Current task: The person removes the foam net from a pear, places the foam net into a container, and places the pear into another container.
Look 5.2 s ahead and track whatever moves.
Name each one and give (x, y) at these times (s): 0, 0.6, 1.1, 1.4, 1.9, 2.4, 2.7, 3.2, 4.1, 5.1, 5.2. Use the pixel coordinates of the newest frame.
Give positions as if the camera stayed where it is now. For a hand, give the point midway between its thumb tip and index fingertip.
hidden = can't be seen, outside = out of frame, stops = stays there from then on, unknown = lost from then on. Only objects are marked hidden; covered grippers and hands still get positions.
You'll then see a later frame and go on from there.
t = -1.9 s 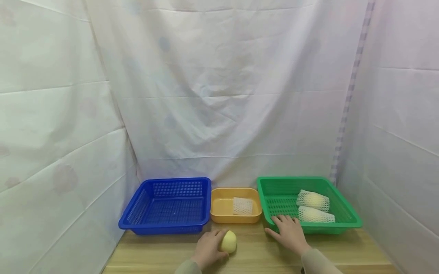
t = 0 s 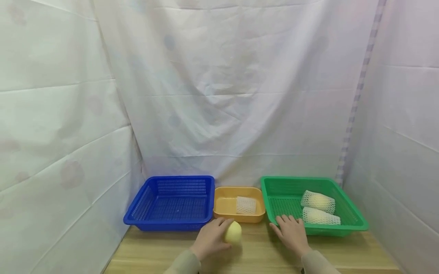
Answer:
bare yellow pear: (233, 233) (229, 224) (224, 214) (217, 206) (210, 195) (205, 189) (203, 187) (201, 186) (200, 194) (201, 206) (202, 208)
left hand: (232, 235) (228, 227) (224, 217) (217, 208) (210, 198) (205, 190) (203, 189) (202, 188) (201, 196) (202, 208) (201, 209)

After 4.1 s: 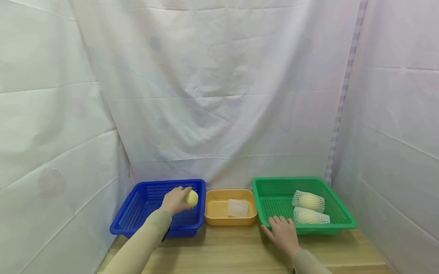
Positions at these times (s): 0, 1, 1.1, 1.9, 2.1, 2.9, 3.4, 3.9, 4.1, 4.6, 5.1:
bare yellow pear: (191, 198) (193, 211) (193, 212) (193, 215) (193, 216) (192, 217) stops
left hand: (192, 200) (193, 212) (192, 213) (192, 218) (192, 219) stops

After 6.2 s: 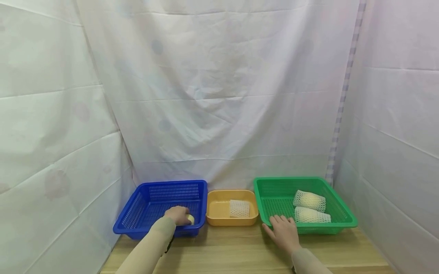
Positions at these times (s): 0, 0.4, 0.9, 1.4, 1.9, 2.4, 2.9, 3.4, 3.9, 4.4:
left hand: (189, 221) (188, 221) (189, 214) (199, 218) (202, 230) stops
right hand: (268, 226) (267, 226) (267, 226) (268, 227) (268, 226) (268, 226) (269, 226) (268, 226) (266, 224) (277, 206)

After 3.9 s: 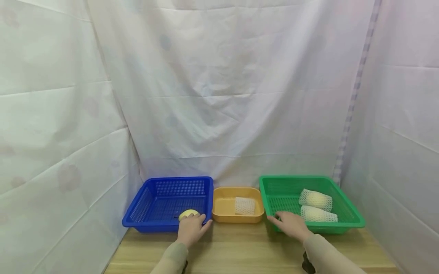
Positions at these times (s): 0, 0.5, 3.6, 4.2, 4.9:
pear in white foam net: (318, 215) (318, 215) (317, 214) (315, 211) (313, 207)
right hand: (272, 222) (283, 204) (309, 216) (308, 211) (306, 206)

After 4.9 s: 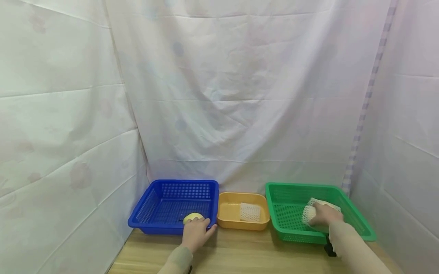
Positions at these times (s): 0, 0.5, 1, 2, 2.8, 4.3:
pear in white foam net: (320, 216) (318, 214) (315, 211) (308, 205) (301, 200) (279, 198)
right hand: (313, 215) (310, 214) (307, 212) (299, 206) (291, 200) (270, 199)

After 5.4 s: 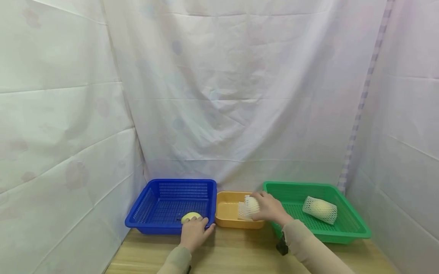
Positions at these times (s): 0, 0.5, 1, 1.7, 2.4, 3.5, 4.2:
pear in white foam net: (259, 207) (253, 216) (250, 227) (248, 238) (248, 242) stops
left hand: (211, 228) (211, 228) (210, 229) (210, 229) (211, 229) (212, 223) (233, 228)
right hand: (251, 208) (246, 216) (244, 228) (242, 241) (242, 245) stops

